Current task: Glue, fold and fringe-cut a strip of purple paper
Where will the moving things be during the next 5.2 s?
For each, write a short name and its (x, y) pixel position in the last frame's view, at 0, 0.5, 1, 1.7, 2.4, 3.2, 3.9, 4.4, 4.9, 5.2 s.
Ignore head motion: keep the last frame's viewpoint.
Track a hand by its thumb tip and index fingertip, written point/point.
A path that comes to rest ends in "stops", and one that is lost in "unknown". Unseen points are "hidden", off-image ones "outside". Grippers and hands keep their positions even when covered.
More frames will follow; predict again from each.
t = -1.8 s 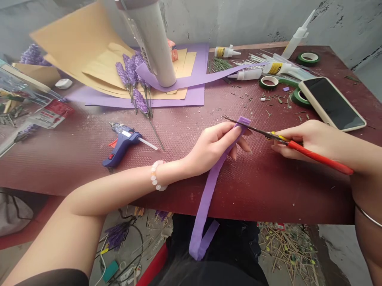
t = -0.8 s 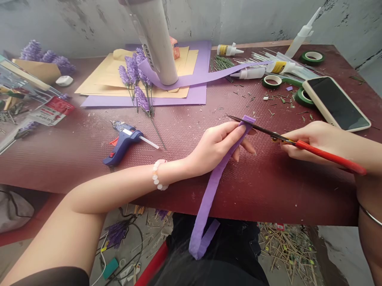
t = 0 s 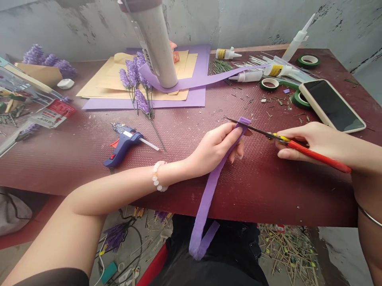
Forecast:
red and yellow handled scissors: (281, 139) (273, 134) (271, 133) (271, 134) (276, 137) (277, 139) (286, 143) (286, 143) (279, 137) (276, 135)
left hand: (251, 125)/(244, 142) (239, 122)/(234, 131) (243, 124)/(238, 132) (246, 125)/(238, 134) (248, 129)/(243, 133) (250, 126)/(242, 139) (259, 124)/(247, 142) (259, 125)/(248, 140) (252, 128)/(244, 138) (242, 121)/(236, 132)
right hand: (263, 156)/(290, 153) (257, 153)/(272, 143) (254, 148)/(272, 139) (256, 149)/(273, 142) (268, 145)/(276, 143) (273, 148)/(285, 150) (274, 155)/(292, 158) (273, 156)/(298, 155) unknown

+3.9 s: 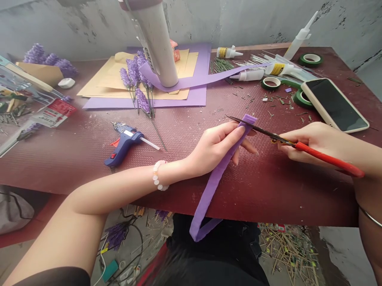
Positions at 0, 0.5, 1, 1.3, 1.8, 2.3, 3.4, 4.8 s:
red and yellow handled scissors: (287, 142) (287, 142) (280, 137) (277, 134) (273, 134) (276, 137) (287, 142) (276, 136)
left hand: (260, 124)/(248, 141) (260, 124)/(249, 139) (253, 127)/(245, 138) (243, 120)/(237, 132) (254, 124)/(241, 137) (249, 124)/(244, 138) (259, 124)/(251, 140) (248, 124)/(242, 136)

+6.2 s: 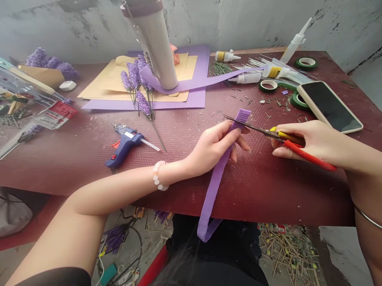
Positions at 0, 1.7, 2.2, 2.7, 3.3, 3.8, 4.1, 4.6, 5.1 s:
red and yellow handled scissors: (277, 137) (274, 136) (283, 142) (278, 138) (273, 134) (273, 135) (276, 137) (282, 141) (279, 138)
left hand: (247, 126)/(245, 137) (244, 127)/(242, 139) (256, 131)/(248, 142) (253, 128)/(245, 139) (244, 126)/(239, 135) (255, 128)/(241, 136) (245, 129)/(240, 139) (255, 133)/(246, 141) (250, 128)/(244, 137)
right hand: (261, 155)/(276, 149) (267, 143)/(276, 144) (268, 154)/(281, 159) unknown

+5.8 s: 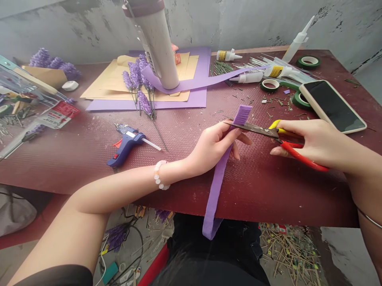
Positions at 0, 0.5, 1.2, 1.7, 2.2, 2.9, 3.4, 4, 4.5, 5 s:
folded purple paper strip: (218, 175) (218, 175) (221, 175) (220, 175) (218, 174) (218, 173) (214, 173) (214, 172) (213, 171) (209, 172)
red and yellow handled scissors: (276, 135) (279, 137) (287, 141) (286, 141) (281, 137) (277, 134) (280, 134) (280, 136) (276, 134) (276, 136)
left hand: (255, 124)/(243, 136) (253, 128)/(244, 139) (266, 132)/(250, 142) (266, 130)/(248, 145) (253, 126)/(246, 140) (250, 126)/(242, 137) (259, 125)/(244, 138) (257, 123)/(245, 143) (262, 119)/(248, 141) (258, 122)/(248, 143)
right hand: (260, 150)/(273, 144) (272, 146)/(288, 146) (271, 154)/(298, 155) (272, 153)/(293, 156) (268, 156)/(274, 149) (262, 149)/(264, 137) (264, 152)/(264, 140) (267, 151)/(265, 145) (265, 155)/(279, 153) (259, 155)/(287, 153)

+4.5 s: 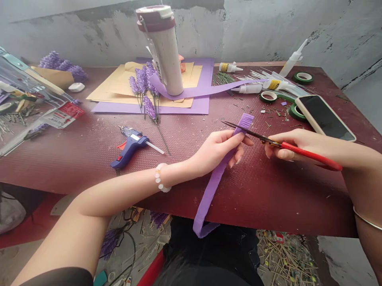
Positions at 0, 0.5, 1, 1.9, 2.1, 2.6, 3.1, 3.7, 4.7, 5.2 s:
red and yellow handled scissors: (275, 143) (275, 145) (273, 146) (270, 142) (272, 141) (268, 143) (271, 144) (283, 151) (275, 145) (271, 141)
left hand: (263, 130)/(249, 148) (259, 132)/(250, 151) (259, 131)/(249, 152) (246, 133)/(243, 146) (241, 128)/(240, 140) (254, 132)/(241, 144) (250, 136)/(243, 147) (263, 138)/(254, 151) (259, 131)/(242, 145) (259, 132)/(239, 148)
right hand: (265, 162)/(277, 160) (259, 162)/(284, 161) (261, 159)/(280, 160) (260, 164)/(264, 154) (264, 168)/(265, 151) (256, 165)/(261, 150) (269, 150)/(276, 153) (273, 164)/(293, 161) (260, 162)/(268, 155) (256, 159)/(262, 145)

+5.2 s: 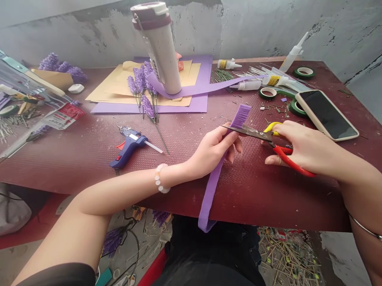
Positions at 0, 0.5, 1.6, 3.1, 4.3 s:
red and yellow handled scissors: (269, 138) (268, 140) (280, 147) (271, 140) (281, 149)
left hand: (255, 128)/(236, 146) (260, 133)/(238, 148) (258, 137)/(256, 151) (252, 134)/(240, 147) (265, 138)/(250, 152)
right hand: (255, 157)/(261, 143) (261, 148)/(273, 150) (272, 161)/(292, 160) (255, 156)/(267, 148) (271, 162)/(294, 161)

